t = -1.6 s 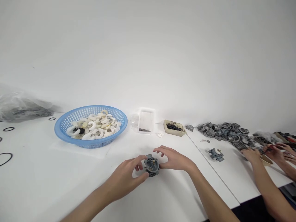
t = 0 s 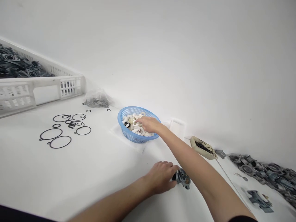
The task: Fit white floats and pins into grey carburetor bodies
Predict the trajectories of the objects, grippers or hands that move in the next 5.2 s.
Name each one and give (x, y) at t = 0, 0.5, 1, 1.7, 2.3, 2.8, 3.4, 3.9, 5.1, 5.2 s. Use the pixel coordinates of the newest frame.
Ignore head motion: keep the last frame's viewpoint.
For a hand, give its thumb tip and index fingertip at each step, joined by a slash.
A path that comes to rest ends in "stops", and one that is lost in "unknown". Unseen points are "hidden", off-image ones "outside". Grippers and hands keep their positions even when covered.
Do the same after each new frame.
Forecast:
white plastic float: (138, 123) (153, 125) (192, 150) (191, 172) (189, 175) (186, 175) (186, 176) stops
left hand: (175, 183)/(178, 174) (176, 183)/(179, 172) (175, 180)/(179, 171) (177, 187)/(179, 170) (178, 187)/(179, 171) (180, 190)/(181, 167) (181, 187)/(179, 166) (178, 192)/(181, 168) (178, 194)/(182, 169) (179, 194)/(182, 169)
right hand: (145, 126)/(136, 123) (153, 130)/(151, 127) (194, 155)/(187, 151) (193, 173)/(188, 172) (192, 181)/(190, 177) (188, 185)/(185, 169) (196, 178)/(189, 167) (188, 154)/(183, 152) (174, 138)/(177, 139) (179, 141)/(181, 142)

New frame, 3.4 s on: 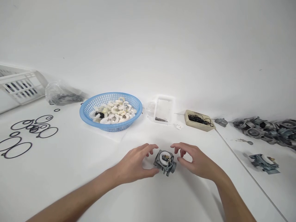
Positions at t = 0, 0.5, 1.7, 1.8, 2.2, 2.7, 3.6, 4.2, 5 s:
small metal pin: hidden hidden hidden (164, 117) (168, 161) (159, 163) (156, 173) (161, 171) (173, 152)
left hand: (157, 171)/(159, 149) (156, 176)/(161, 150) (157, 178)/(162, 152) (157, 178)/(162, 152) (159, 168)/(164, 161) (155, 162)/(159, 166) (157, 179)/(158, 181) (159, 178)/(158, 180) (165, 167)/(168, 155)
right hand: (179, 158)/(170, 148) (174, 133)/(169, 132) (160, 118)/(163, 118) (163, 120)/(166, 121) (170, 162)/(171, 165) (160, 164)/(161, 169) (159, 173)/(157, 177) (165, 167)/(165, 172) (174, 149)/(175, 153)

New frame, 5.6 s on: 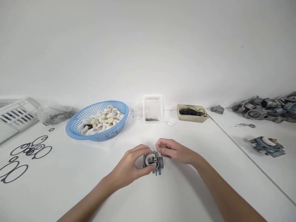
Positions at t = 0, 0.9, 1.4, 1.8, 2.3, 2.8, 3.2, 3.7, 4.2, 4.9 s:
small metal pin: (158, 152) (156, 152) (156, 153) (156, 153) (157, 153) (158, 154) (157, 157) stops
right hand: (158, 149)/(162, 153) (156, 149)/(156, 154) (157, 150)/(156, 155) (157, 150)/(155, 153) (159, 151)/(156, 153) (159, 154)/(155, 153) (159, 162)/(155, 154) (158, 165)/(157, 156) stops

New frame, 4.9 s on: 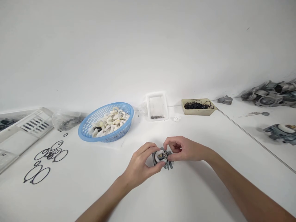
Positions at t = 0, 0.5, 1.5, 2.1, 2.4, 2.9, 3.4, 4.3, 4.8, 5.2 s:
left hand: (162, 161)/(163, 153) (162, 161)/(163, 152) (163, 167)/(164, 151) stops
right hand: (168, 159)/(167, 153) (168, 160)/(168, 154) (171, 161)/(166, 157) (172, 161)/(165, 155) (171, 161)/(164, 155) (173, 160)/(168, 155) (173, 159)/(169, 155) (171, 161)/(168, 154) (171, 160)/(168, 155) (174, 162)/(170, 157)

